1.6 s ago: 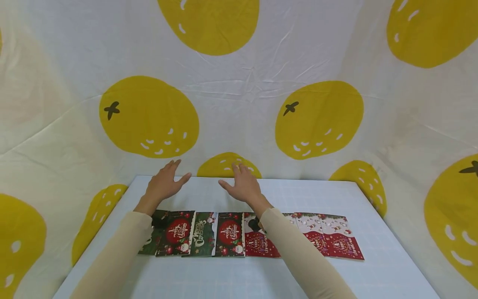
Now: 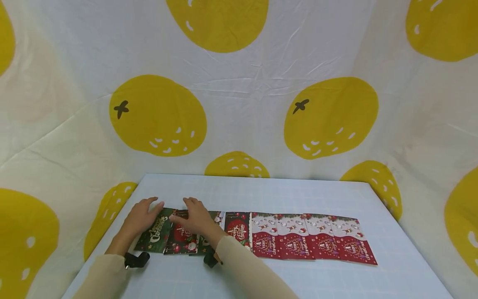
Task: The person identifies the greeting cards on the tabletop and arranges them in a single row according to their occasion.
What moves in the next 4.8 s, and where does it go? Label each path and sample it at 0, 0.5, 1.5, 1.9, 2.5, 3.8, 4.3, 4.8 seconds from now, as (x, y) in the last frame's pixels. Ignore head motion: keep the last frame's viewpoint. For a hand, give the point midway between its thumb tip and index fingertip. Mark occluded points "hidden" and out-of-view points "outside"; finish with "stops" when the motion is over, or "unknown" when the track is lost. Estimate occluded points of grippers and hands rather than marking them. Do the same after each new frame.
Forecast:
green Christmas card: (155, 230) (155, 230) (156, 230) (152, 230) (151, 230) (158, 228) (163, 217) (171, 208)
left hand: (157, 203) (158, 209) (154, 214) (148, 213) (144, 211) (148, 210) (151, 212) (153, 222)
right hand: (174, 209) (169, 214) (171, 218) (170, 219) (167, 220) (171, 211) (178, 202) (185, 195)

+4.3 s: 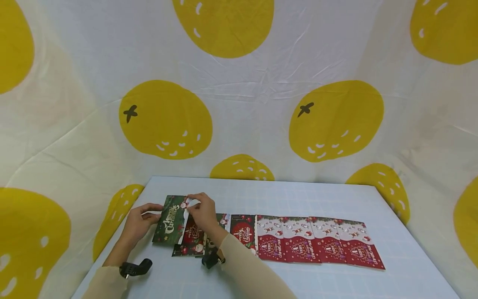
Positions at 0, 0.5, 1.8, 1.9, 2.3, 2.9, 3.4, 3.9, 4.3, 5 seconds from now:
green Christmas card: (170, 219) (178, 211) (177, 200) (177, 200) (177, 198) (178, 192) stops
left hand: (158, 214) (160, 223) (157, 213) (157, 212) (157, 209) (157, 203) (159, 204) stops
right hand: (185, 204) (191, 197) (183, 215) (183, 215) (183, 212) (184, 205) (186, 204) (184, 205) (181, 207) (180, 207)

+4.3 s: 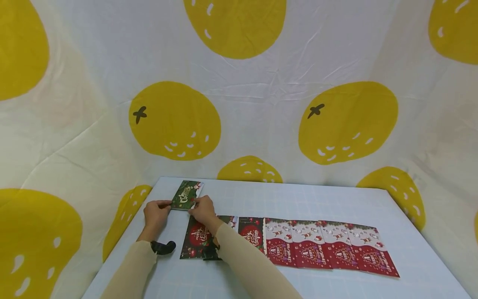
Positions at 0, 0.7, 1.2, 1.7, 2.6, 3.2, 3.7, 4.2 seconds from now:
green Christmas card: (227, 223) (227, 223) (227, 223) (227, 223) (227, 223) (227, 223) (226, 237) (223, 239)
left hand: (166, 207) (169, 207) (169, 207) (173, 203) (208, 203) (223, 216) (222, 222) (223, 224)
right hand: (189, 208) (188, 209) (189, 205) (193, 202) (216, 203) (231, 214) (234, 219) (234, 222)

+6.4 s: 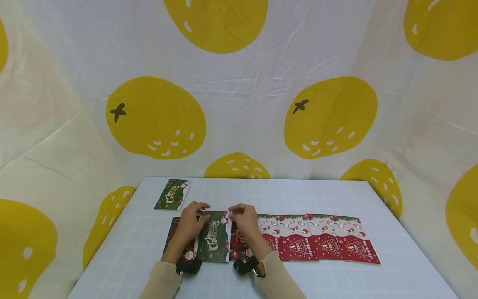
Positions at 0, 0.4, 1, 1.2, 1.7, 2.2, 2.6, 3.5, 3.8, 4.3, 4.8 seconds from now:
green Christmas card: (214, 236) (214, 234) (215, 232) (214, 229) (206, 220) (200, 216) (201, 215) (216, 202) (218, 200) (217, 203) (215, 203)
left hand: (208, 214) (209, 213) (207, 214) (206, 212) (193, 205) (187, 203) (186, 202) (202, 209) (204, 212) (203, 212) (200, 211)
right hand: (228, 214) (230, 213) (230, 212) (230, 210) (219, 216) (214, 220) (215, 220) (227, 210) (230, 209) (228, 212) (225, 212)

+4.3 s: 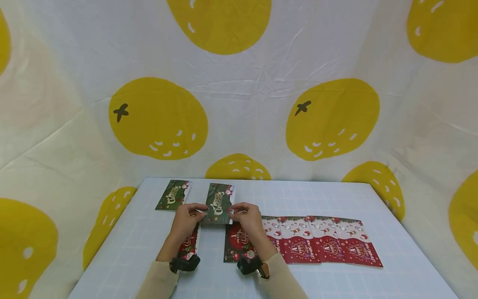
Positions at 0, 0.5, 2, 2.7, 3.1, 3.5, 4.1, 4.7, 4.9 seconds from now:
green Christmas card: (219, 203) (216, 204) (195, 195) stops
left hand: (204, 213) (201, 212) (180, 202) stops
right hand: (229, 213) (226, 213) (203, 204) stops

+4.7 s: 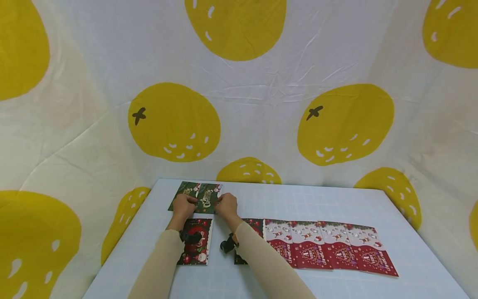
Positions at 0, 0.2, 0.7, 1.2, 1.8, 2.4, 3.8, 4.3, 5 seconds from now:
left hand: (193, 205) (193, 205) (193, 206) (193, 206) (193, 206) (193, 206) (184, 222) (184, 227) (188, 224)
right hand: (215, 207) (215, 207) (215, 207) (216, 207) (216, 206) (214, 208) (205, 228) stops

